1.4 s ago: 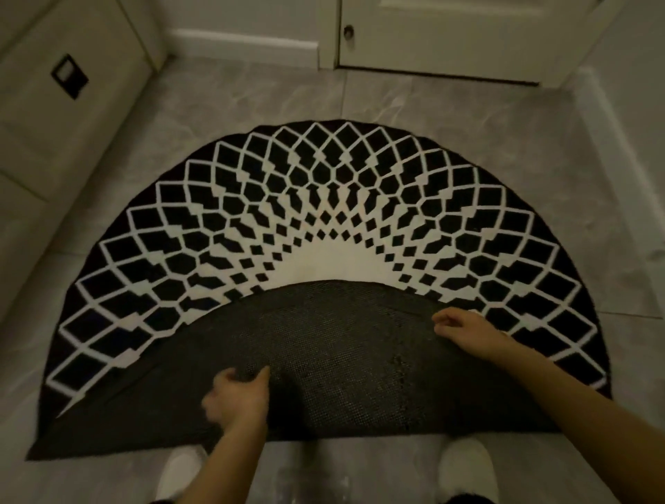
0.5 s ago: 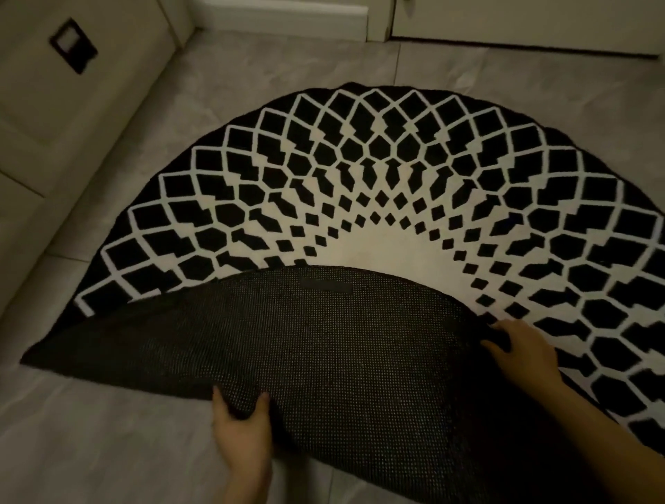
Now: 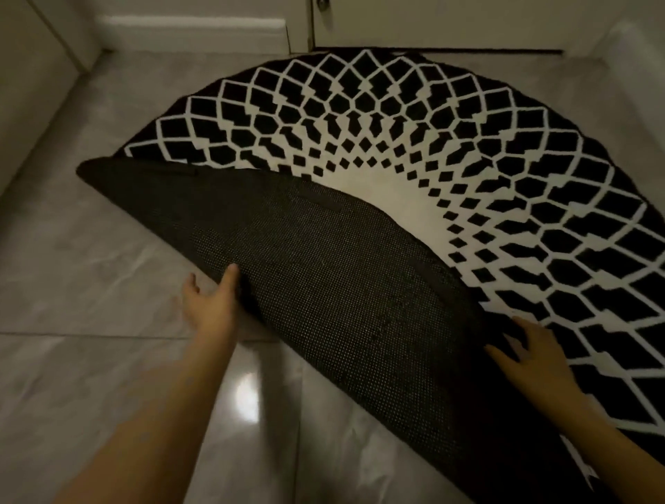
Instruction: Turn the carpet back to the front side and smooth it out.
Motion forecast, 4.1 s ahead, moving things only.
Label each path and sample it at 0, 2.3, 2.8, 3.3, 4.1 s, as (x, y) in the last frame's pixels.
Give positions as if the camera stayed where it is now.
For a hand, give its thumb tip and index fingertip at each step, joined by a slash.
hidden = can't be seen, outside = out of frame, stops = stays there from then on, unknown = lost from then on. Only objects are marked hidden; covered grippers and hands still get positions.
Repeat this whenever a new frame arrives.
round black-and-white patterned rug: (374, 218) hidden hidden (320, 245) (352, 248)

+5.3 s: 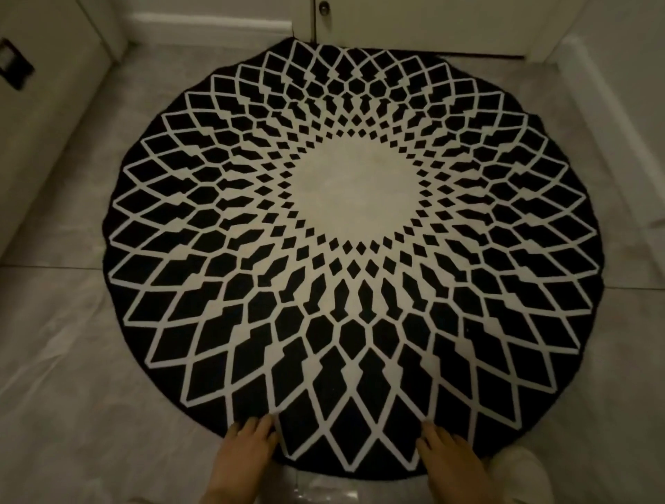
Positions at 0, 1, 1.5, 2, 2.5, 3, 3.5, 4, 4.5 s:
round black-and-white patterned rug: (355, 197) (355, 196) (363, 227) (330, 322) (329, 274) (330, 291) (340, 299) (339, 290) (344, 268)
left hand: (265, 450)/(281, 424) (253, 463)/(257, 437) (155, 427)/(161, 419) outside (200, 353)/(225, 322) (285, 328)/(294, 319) (245, 403)/(256, 399) (261, 327)/(215, 309) (269, 296)/(223, 277)
right hand: outside/(431, 489) (448, 442)/(439, 414) outside outside (435, 314)/(422, 317) (407, 350)/(400, 353) (433, 371)/(424, 360) (399, 299)/(405, 269) (410, 288)/(423, 262)

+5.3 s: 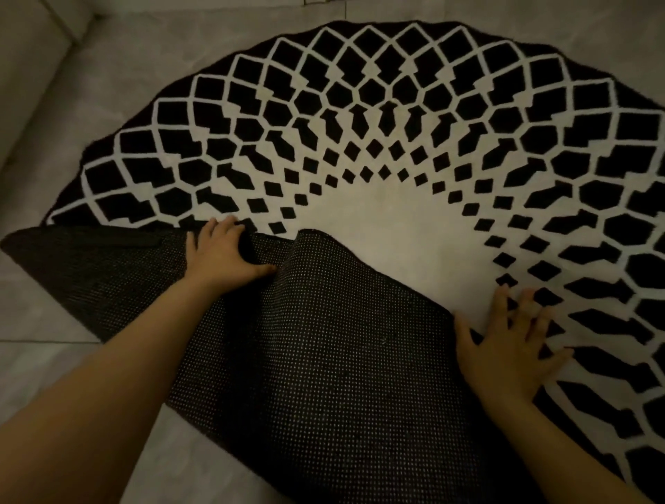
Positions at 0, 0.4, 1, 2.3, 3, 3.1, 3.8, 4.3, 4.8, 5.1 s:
round black-and-white patterned rug: (382, 249) (385, 230) (390, 250) (386, 252) (358, 225) (360, 224) (385, 229) (385, 258) stops
left hand: (275, 264)/(242, 219) (229, 224)/(230, 218) outside (316, 477)/(281, 411) (320, 410)/(272, 350) (320, 410)/(272, 349) (322, 422)/(272, 351) (305, 448)/(269, 375) outside unknown
right hand: (457, 313)/(505, 288) (470, 277)/(496, 259) (554, 372)/(550, 373) (533, 328)/(541, 317) (577, 319)/(599, 318) (563, 331)/(592, 325) (575, 358)/(593, 327) (588, 460)/(609, 411) unknown

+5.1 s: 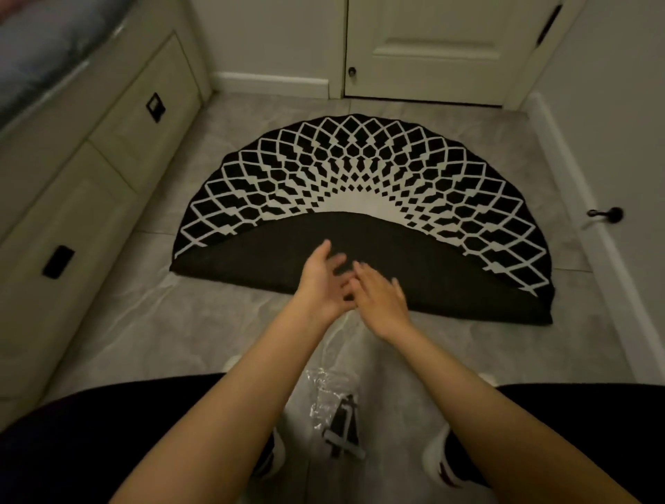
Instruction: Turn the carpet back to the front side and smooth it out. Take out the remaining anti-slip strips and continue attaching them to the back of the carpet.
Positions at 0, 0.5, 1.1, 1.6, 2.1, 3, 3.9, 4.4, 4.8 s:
clear plastic bag: (335, 412) (335, 412) (335, 407) (342, 317) (339, 247) (370, 193) (363, 193) (349, 208) (326, 231)
bunch of black anti-slip strips: (344, 424) (344, 424) (340, 419) (341, 333) (329, 271) (347, 200) (355, 185) (379, 180) (412, 181)
left hand: (329, 244)/(351, 250) (287, 277)/(313, 281) (326, 392)/(329, 386) (328, 318)/(334, 314) (321, 216)/(311, 199) (336, 212)/(336, 210) (330, 214)/(336, 205) (313, 220)/(313, 213) (287, 260)/(293, 253)
right hand: (357, 277)/(357, 264) (353, 315)/(356, 316) (353, 369)/(353, 365) (356, 314)/(362, 287) (373, 227)/(370, 230) (432, 196)/(400, 191) (396, 186)/(387, 162) (418, 183)/(406, 164) (438, 186)/(426, 164)

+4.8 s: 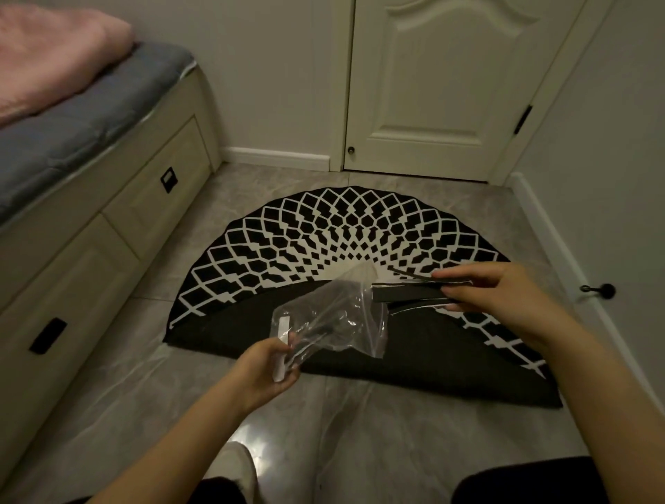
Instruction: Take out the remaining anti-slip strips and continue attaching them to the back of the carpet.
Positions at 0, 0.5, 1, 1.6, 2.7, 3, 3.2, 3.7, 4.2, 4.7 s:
clear plastic bag: (332, 320) (330, 327) (319, 391) (319, 400) stops
bunch of black anti-slip strips: (421, 292) (431, 288) (441, 299) (386, 337) (350, 337) (342, 339) (323, 332) (318, 347) (318, 345) (311, 350)
single black anti-slip strip: hidden hidden hidden hidden hidden (350, 331) (373, 295) (389, 344) (382, 359) (378, 359)
left hand: (291, 350)/(298, 341) (295, 365)/(306, 357) (295, 411)/(296, 419) (368, 368)/(343, 289) (376, 338)/(379, 345) (354, 307)/(371, 336) (336, 318)/(348, 324) (335, 317)/(352, 332) (356, 324)/(363, 334) (350, 333)/(355, 345)
right hand: (444, 289)/(432, 271) (453, 286)/(442, 268) (464, 296)/(454, 278) (400, 329)/(384, 316) (373, 313)/(366, 298) (377, 310)/(372, 304) (405, 284)/(403, 276) (386, 305)/(385, 293) (363, 323)/(360, 307) (353, 332)/(350, 330)

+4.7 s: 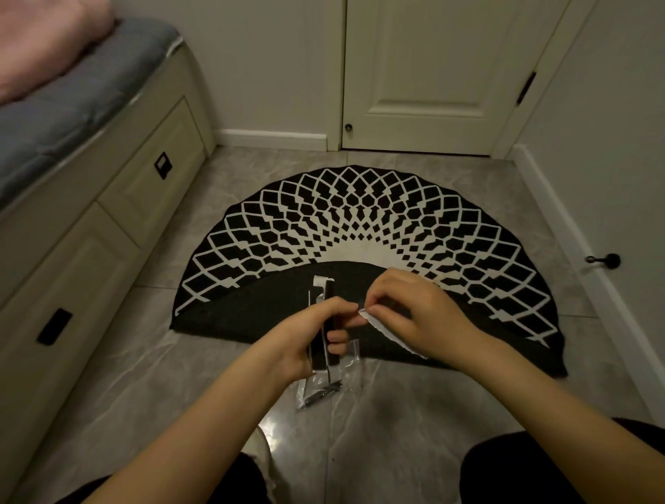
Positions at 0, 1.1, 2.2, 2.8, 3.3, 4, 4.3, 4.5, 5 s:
bunch of black anti-slip strips: (322, 327) (272, 313) (307, 302) (272, 274) (237, 326) (230, 346) (229, 338) stops
single black anti-slip strip: (391, 334) (314, 302) (336, 315) (338, 267) (278, 294) (231, 302) stops
white strip backing paper: hidden (447, 298) hidden (356, 303) (304, 309) hidden hidden hidden hidden
left hand: (361, 309)/(366, 321) (283, 291)/(293, 298) (317, 299)/(321, 304) (281, 265)/(286, 265) (234, 324)/(234, 308) (234, 354)/(238, 332) (236, 329)/(238, 312) stops
right hand: (364, 308)/(361, 306) (425, 259)/(414, 265) (349, 298)/(345, 303) (345, 275)/(344, 279) (281, 287)/(284, 290) (232, 298)/(234, 297) (235, 299)/(242, 296) (231, 298)/(237, 288) (237, 296)/(251, 289)

